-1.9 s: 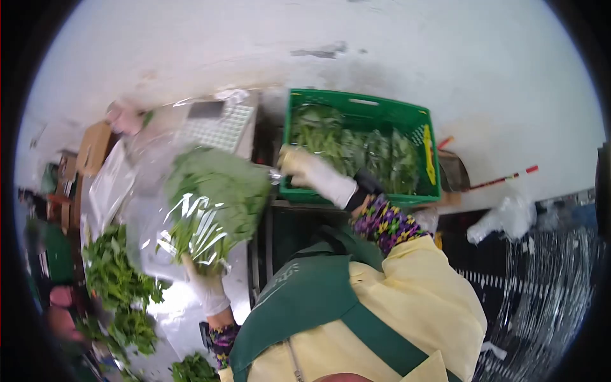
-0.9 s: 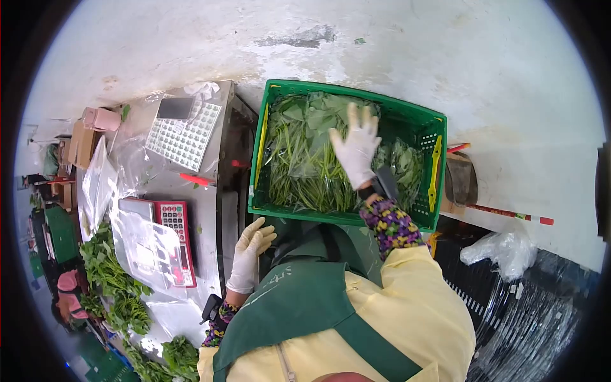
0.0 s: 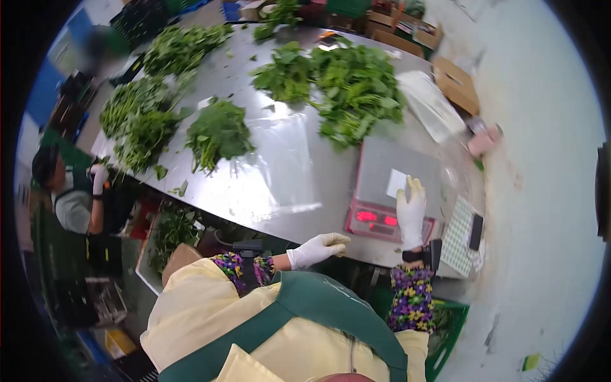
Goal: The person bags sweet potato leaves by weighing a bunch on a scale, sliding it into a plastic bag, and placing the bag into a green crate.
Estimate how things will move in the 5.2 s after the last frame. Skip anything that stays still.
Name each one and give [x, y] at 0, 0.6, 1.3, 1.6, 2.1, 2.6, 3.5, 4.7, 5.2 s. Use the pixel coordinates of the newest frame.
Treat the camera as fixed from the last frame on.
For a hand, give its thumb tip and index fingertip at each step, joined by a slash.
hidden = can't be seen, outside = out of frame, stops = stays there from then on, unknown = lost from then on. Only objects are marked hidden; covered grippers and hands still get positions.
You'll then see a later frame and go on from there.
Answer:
large bunch of sweet potato leaves: [219, 133] [219, 133] [219, 133] [219, 133] [223, 115] [221, 105] [187, 122] [319, 158] [412, 99]
left hand: [343, 247]/[348, 240] [220, 170]/[221, 168] [198, 148]/[195, 146] [201, 145]/[203, 148] [222, 133]/[221, 134] [222, 136]/[225, 139] [190, 137]/[195, 135] [290, 134]/[298, 130] [364, 124]/[371, 118]
right hand: [399, 191]/[410, 177] [409, 190]/[400, 181] [299, 163]/[295, 159] [231, 152]/[230, 151] [229, 152]/[228, 147] [219, 142]/[225, 144] [240, 160]/[241, 147] [417, 191]/[415, 174] [415, 185]/[416, 168]

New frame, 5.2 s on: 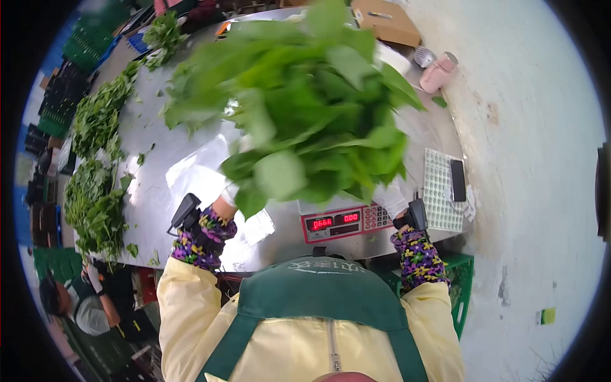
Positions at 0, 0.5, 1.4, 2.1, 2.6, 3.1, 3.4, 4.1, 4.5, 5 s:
large bunch of sweet potato leaves: [301, 110] [347, 168] [351, 166] [347, 166] [351, 166] [349, 167] [349, 165] [349, 150] [346, 154] [350, 134]
left hand: [259, 171]/[268, 153] [298, 174]/[308, 149] [320, 163]/[325, 147] [319, 165]/[322, 149] [321, 165]/[321, 147] [322, 165]/[323, 146] [317, 172]/[317, 133] [324, 162]/[315, 133] [312, 186]/[304, 131] [249, 160]/[246, 149]
right hand: [366, 181]/[359, 161] [389, 195]/[388, 188] [416, 184]/[425, 174] [411, 227]/[409, 233] [393, 166]/[397, 168] [419, 191]/[413, 197] [425, 203]/[433, 193] [414, 192]/[423, 181] [422, 194]/[431, 186] [428, 197]/[431, 186]

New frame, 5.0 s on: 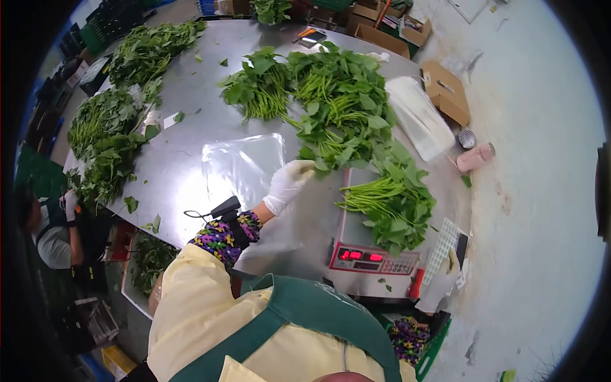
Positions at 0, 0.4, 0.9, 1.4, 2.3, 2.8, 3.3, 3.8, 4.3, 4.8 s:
small bunch of sweet potato leaves: [269, 84] [269, 84] [269, 84] [279, 78] [291, 66] [293, 74] [268, 57] [285, 135] [395, 211] [440, 246]
left hand: [313, 174]/[312, 162] [270, 119]/[271, 118] [271, 123]/[274, 122] [255, 136]/[260, 135] [267, 118]/[273, 118] [269, 130]/[275, 130] [264, 118]/[273, 119] [286, 168]/[301, 159] [350, 232]/[357, 234] [395, 216]/[402, 201]
right hand: [447, 260]/[451, 252] [437, 230]/[438, 219] [304, 76]/[303, 73] [274, 103]/[287, 104] [278, 89]/[282, 89] [284, 101]/[289, 101] [270, 87]/[271, 85] [270, 193]/[282, 181] [344, 246]/[327, 224] [425, 240]/[426, 226]

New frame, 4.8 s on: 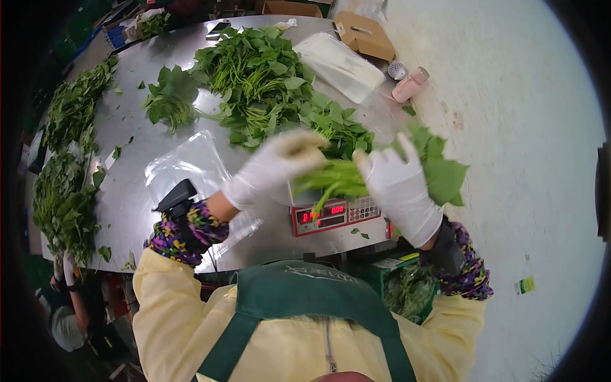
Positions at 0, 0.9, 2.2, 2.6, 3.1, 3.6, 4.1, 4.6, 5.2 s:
small bunch of sweet potato leaves: [387, 174] [338, 153] [331, 155] [331, 155] [330, 151] [328, 150] [332, 145] stops
left hand: [320, 158]/[325, 141] [305, 168]/[303, 132] [245, 165]/[243, 155] [250, 145]/[249, 139] [312, 122]/[316, 116] [314, 130]/[317, 125] [196, 130]/[199, 129] [155, 149]/[157, 151] [197, 91]/[197, 91]
right hand: [367, 173]/[361, 157] [335, 161]/[338, 130] [366, 176]/[364, 163] [352, 164]/[347, 149] [320, 128]/[328, 116] [322, 131]/[327, 126] [330, 130]/[341, 114] [309, 155]/[301, 142] [298, 160]/[287, 146]

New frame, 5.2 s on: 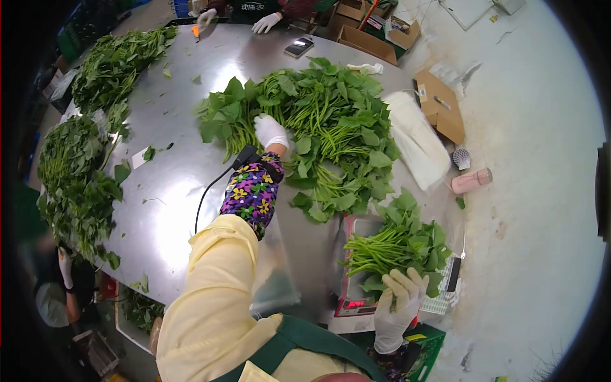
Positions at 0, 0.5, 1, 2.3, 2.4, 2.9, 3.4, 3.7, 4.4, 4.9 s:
small bunch of sweet potato leaves: [275, 95] [278, 91] [279, 93] [280, 89] [281, 88] [284, 68] [329, 117] [350, 199] [360, 240] [343, 232]
left hand: [267, 120]/[265, 120] [281, 118]/[265, 119] [277, 105]/[276, 112] [282, 111]/[275, 114] [283, 108]/[279, 113] [272, 97]/[258, 89] [319, 165]/[313, 152] [342, 249]/[337, 229] [343, 271]/[336, 251] [345, 283]/[335, 262]
right hand: [387, 291]/[386, 280] [386, 279]/[382, 268] [379, 282]/[377, 271] [373, 278]/[370, 268] [369, 280]/[367, 270] [364, 282]/[361, 274] [350, 269]/[353, 256] [332, 248]/[341, 241] [348, 302]/[358, 293] [336, 280]/[339, 278]

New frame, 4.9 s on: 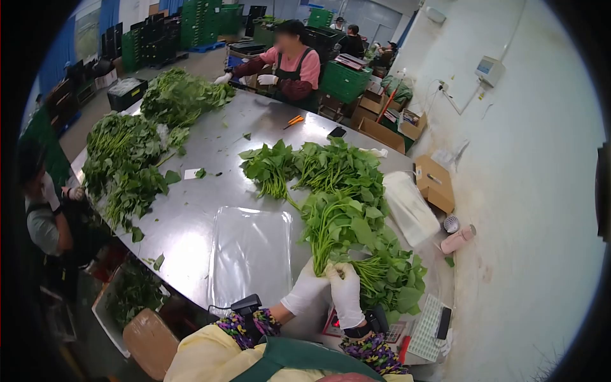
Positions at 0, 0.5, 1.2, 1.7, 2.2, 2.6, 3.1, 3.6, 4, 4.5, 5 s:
large bunch of sweet potato leaves: [391, 277] [391, 277] [391, 277] [391, 277] [391, 277] [391, 277] [391, 277] [391, 277] [374, 274] [383, 273] [390, 275]
small bunch of sweet potato leaves: [336, 224] [324, 224] [318, 242] [428, 271] [389, 267] [389, 273] [385, 271] [385, 271] [379, 268] [388, 262] [391, 264]
left hand: [334, 269]/[329, 255] [311, 248]/[318, 251] [275, 277]/[279, 261] [395, 277]/[411, 254] [369, 267]/[377, 251] [366, 271]/[370, 256] [363, 273]/[369, 252] [339, 291]/[346, 283] [355, 307]/[361, 302] [374, 290]/[373, 280] [385, 287]/[381, 280]
right hand: [328, 268]/[330, 270] [318, 273]/[323, 269] [283, 289]/[267, 251] [425, 279]/[428, 268] [374, 278]/[380, 265] [375, 281]/[383, 258] [384, 284]/[388, 270] [370, 298]/[374, 275] [376, 290]/[377, 271] [388, 244]/[384, 231] [381, 248]/[386, 252]

